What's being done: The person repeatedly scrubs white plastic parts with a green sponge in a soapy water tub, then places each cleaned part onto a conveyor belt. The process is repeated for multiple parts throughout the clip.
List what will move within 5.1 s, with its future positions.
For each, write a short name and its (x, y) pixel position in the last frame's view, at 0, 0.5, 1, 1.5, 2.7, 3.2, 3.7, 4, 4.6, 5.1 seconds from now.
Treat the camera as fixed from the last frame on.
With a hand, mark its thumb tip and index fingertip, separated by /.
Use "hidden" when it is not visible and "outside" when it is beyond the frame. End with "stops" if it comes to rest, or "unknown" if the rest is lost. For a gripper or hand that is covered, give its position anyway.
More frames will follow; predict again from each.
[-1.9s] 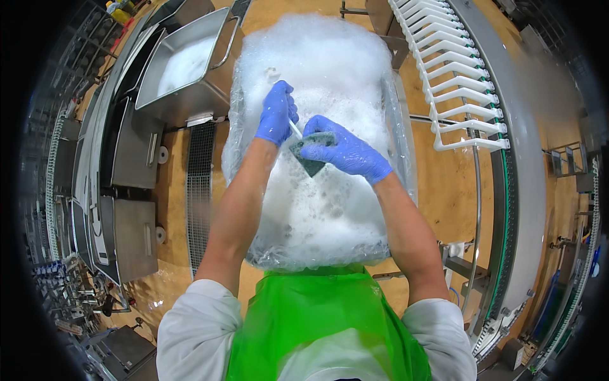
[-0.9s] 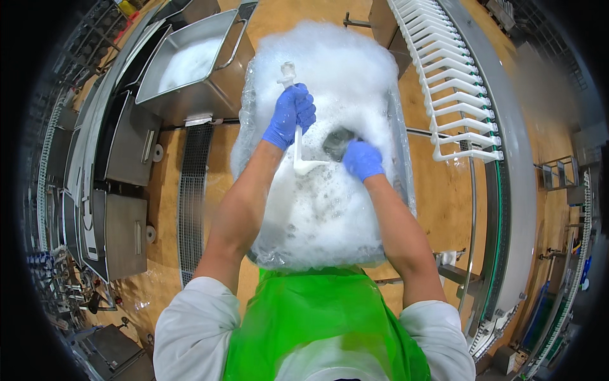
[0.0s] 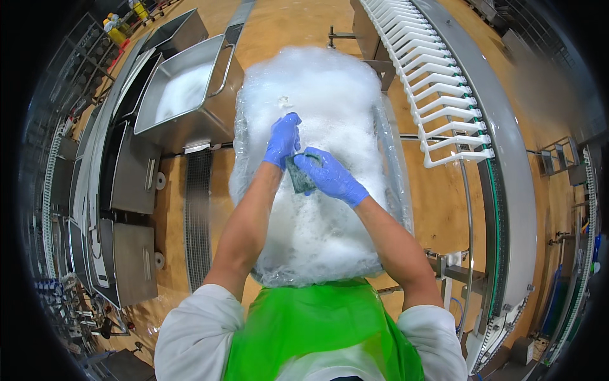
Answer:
green scouring sponge: (302, 172) (336, 146) (315, 169) (345, 141) (330, 134) (319, 165) (345, 146) (349, 141) (345, 132) (355, 136)
white plastic hook part: (290, 145) (296, 147) (315, 142) (311, 137) (312, 135) (307, 146) (315, 164) (311, 162) (311, 166) (338, 141)
left hand: (298, 120)/(297, 124) (299, 112)/(292, 120) (332, 124)/(327, 131) (323, 141)/(317, 145) (293, 113)/(311, 111) (293, 103)/(306, 124) (329, 128)/(336, 138) (328, 126)/(328, 144) (326, 123)/(328, 141) (337, 139)/(336, 136)
right hand: (295, 165)/(300, 166) (331, 139)/(336, 143) (315, 169)/(315, 165) (343, 150)/(349, 147) (330, 139)/(335, 125) (312, 147)/(303, 166) (345, 129)/(341, 126) (342, 133)/(341, 119) (342, 121)/(335, 119) (353, 119)/(344, 129)

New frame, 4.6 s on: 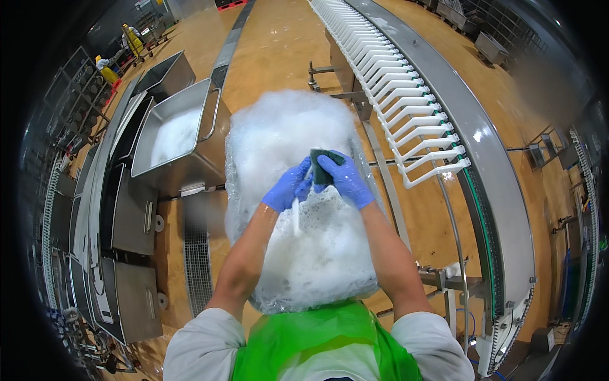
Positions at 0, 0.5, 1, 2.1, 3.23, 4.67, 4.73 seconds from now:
green scouring sponge: (324, 167) (335, 169) (338, 165) (321, 171) (323, 167) (346, 157) (346, 155)
white plastic hook part: (297, 201) (321, 175) (323, 169) (311, 205) (299, 202) (282, 194) (281, 196)
left hand: (307, 160)/(310, 177) (319, 173)/(318, 171) (322, 174)/(320, 172) (324, 182)/(328, 180) (322, 180)/(329, 181) (306, 172)/(324, 163) (304, 170)/(323, 159)
right hand: (320, 157)/(314, 155) (332, 153)/(325, 164) (331, 154)/(323, 160) (318, 165)/(319, 161) (321, 162)/(320, 159) (338, 153)/(340, 146) (342, 150)/(343, 143)

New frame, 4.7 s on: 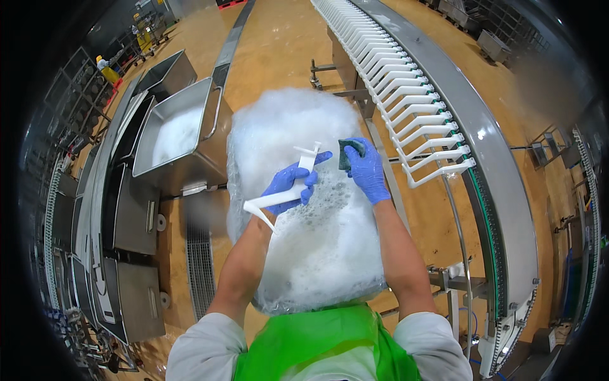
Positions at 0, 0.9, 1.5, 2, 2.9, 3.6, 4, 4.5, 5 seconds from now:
green scouring sponge: (349, 154) (341, 153) (327, 169) (331, 177) (322, 169) (343, 165) (336, 160) (327, 165) (295, 164)
white plastic hook part: (283, 196) (294, 196) (295, 198) (301, 208) (309, 203) (311, 165) (323, 164) (313, 169) hidden
left hand: (306, 170)/(326, 158) (316, 172)/(329, 162) (316, 175)/(323, 173) (324, 190)/(327, 192) (320, 188)/(319, 191) (319, 174)/(316, 167) (327, 168)/(326, 162) (317, 172)/(319, 164) (299, 178)/(302, 173)
right hand: (345, 149)/(346, 142) (342, 149)/(341, 137) (324, 168)/(318, 158) (320, 175)/(320, 169) (325, 174)/(329, 171) (332, 166)/(328, 169) (327, 159)/(325, 161) (322, 158)/(321, 158) (301, 166)/(301, 164)

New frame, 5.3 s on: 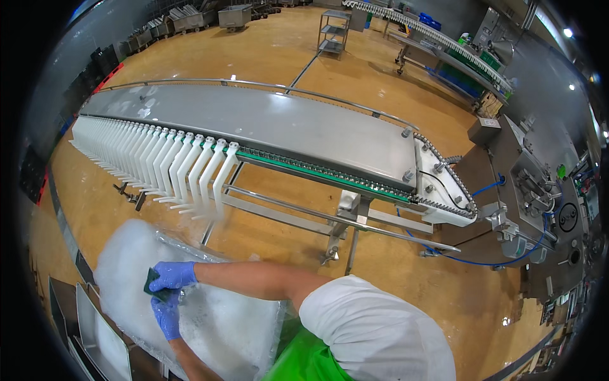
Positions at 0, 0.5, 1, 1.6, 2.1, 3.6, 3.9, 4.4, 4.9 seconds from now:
green scouring sponge: (156, 284) (153, 283) (156, 290) (170, 265) (162, 276) (158, 278) stops
white plastic hook part: hidden hidden hidden (172, 284) (165, 286) (165, 296) stops
left hand: (173, 294)/(164, 290) (171, 296)/(167, 294) (173, 299)/(169, 295) (182, 290)/(179, 291) (173, 287)/(181, 287) (169, 292)/(163, 289) (167, 294)/(159, 289) (164, 290)/(157, 285) (161, 287)/(156, 284)
right hand: (151, 288)/(157, 293) (149, 290)/(155, 293) (152, 293)/(157, 299) (170, 274)/(170, 273) (153, 274)/(157, 281) (151, 277)/(155, 288) (149, 278)/(153, 288) (148, 276)/(152, 284) (148, 275)/(150, 284)

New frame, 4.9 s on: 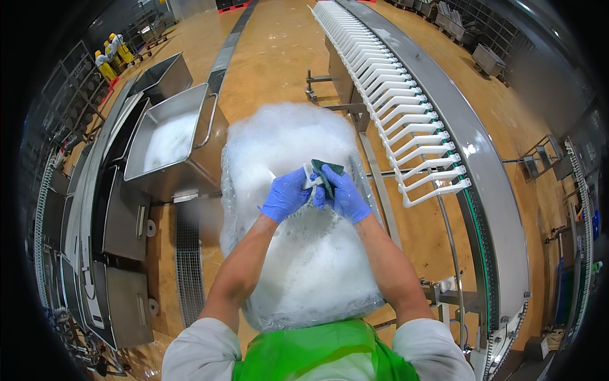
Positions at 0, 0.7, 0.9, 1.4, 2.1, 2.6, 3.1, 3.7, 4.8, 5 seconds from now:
green scouring sponge: (326, 176) (327, 173) (319, 179) (314, 179) (316, 186) (318, 197) hidden hidden (329, 216) (421, 206)
white plastic hook part: (301, 185) (298, 189) (307, 195) (306, 197) (297, 187) (312, 199) (445, 199) (436, 190) (440, 201) (440, 201)
left hand: (312, 183)/(309, 176) (302, 192)/(300, 187) (309, 195)/(307, 190) (307, 196)/(312, 196) (308, 196)/(310, 198) (317, 182)/(331, 195) (460, 204)/(449, 194) (449, 201)/(449, 181) (265, 214)/(264, 215) (291, 229)/(294, 228)
right hand: (323, 168)/(312, 173) (323, 168)/(322, 165) (316, 174)/(314, 177) (308, 176)/(306, 178) (312, 176)/(311, 178) (317, 186)/(316, 186) (325, 235)/(321, 229) (307, 221)/(303, 214) (331, 222)/(327, 216) (425, 208)/(423, 200)

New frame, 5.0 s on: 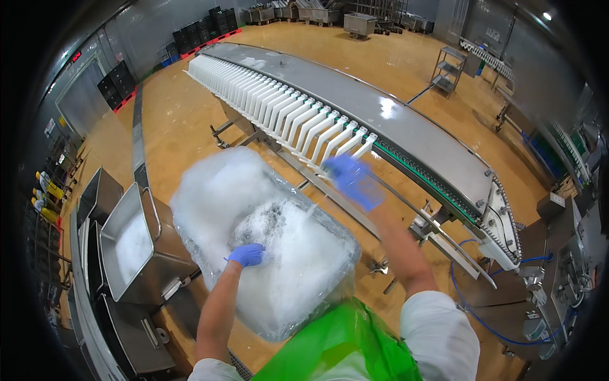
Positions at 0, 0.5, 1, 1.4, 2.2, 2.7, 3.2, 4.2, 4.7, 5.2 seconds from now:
green scouring sponge: (330, 170) (371, 147) (364, 143) (368, 141) (252, 202) (264, 215) (261, 221) (272, 223) (255, 216) (262, 220)
white plastic hook part: hidden hidden hidden hidden hidden (228, 222) (259, 213) (268, 236) (263, 234) (237, 244)
left hand: (260, 256)/(262, 254) (273, 256)/(271, 254) (265, 256)/(265, 255) (258, 255)/(255, 248) (258, 235)/(249, 236) (242, 234)/(238, 232) (278, 230)/(276, 230) (271, 243)/(268, 243) (264, 225)/(269, 225) (257, 230)/(256, 232)
right hand: (334, 170)/(329, 166) (372, 148)/(371, 147) (370, 147)/(366, 145) (367, 137)/(361, 132) (260, 203)/(254, 202) (259, 214)/(259, 212) (257, 218)/(257, 220) (269, 218)/(275, 216) (248, 207)/(251, 209) (250, 212)/(249, 223)

